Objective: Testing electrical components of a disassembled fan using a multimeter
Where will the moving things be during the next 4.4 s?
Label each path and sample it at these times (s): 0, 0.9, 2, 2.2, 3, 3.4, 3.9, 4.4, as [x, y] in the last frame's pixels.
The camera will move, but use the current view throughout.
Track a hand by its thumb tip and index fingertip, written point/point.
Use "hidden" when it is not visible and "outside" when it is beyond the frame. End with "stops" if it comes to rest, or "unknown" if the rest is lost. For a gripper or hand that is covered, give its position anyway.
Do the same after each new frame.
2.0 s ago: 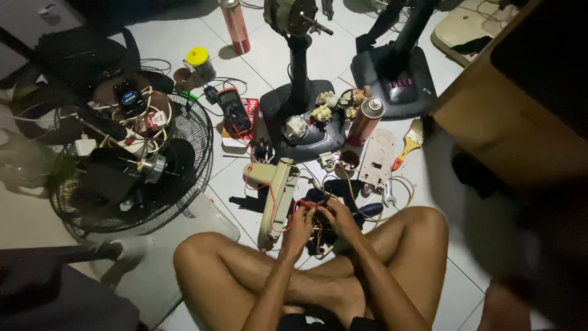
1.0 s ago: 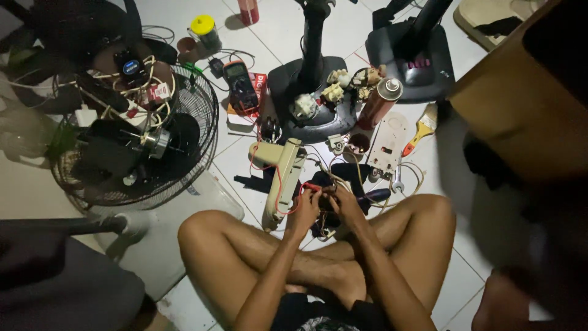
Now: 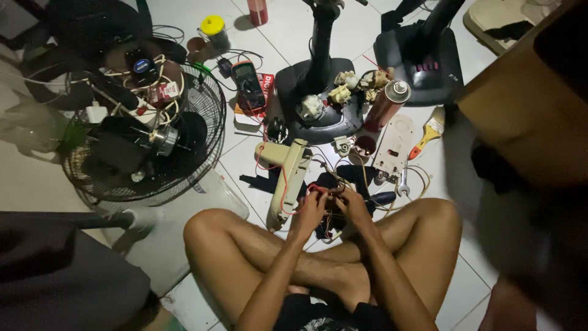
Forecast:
red multimeter probe: [320, 188] [319, 191] [318, 187] [318, 188] [318, 189] [311, 189] [307, 186] [307, 183]
left hand: [325, 195]/[323, 193] [326, 194]/[327, 192] [327, 199]/[323, 190] [327, 199]/[322, 192] [329, 198]/[324, 189] [325, 188]/[324, 191] [319, 186]/[321, 185] [321, 185]/[321, 179]

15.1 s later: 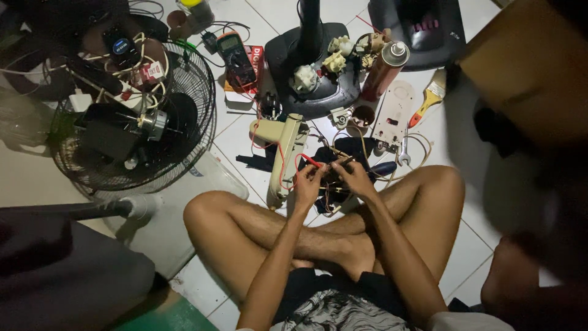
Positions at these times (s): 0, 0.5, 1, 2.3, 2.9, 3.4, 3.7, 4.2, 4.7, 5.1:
red multimeter probe: [311, 161] [310, 160] [308, 160] [307, 160] [304, 163] [301, 173] stops
black multimeter probe: [344, 162] [344, 161] [344, 160] [344, 162] [341, 166] [346, 173] stops
left hand: [326, 166]/[326, 164] [327, 166]/[326, 162] [323, 165]/[322, 160] [322, 164]/[321, 162] [322, 164]/[318, 160] [321, 164]/[315, 164] stops

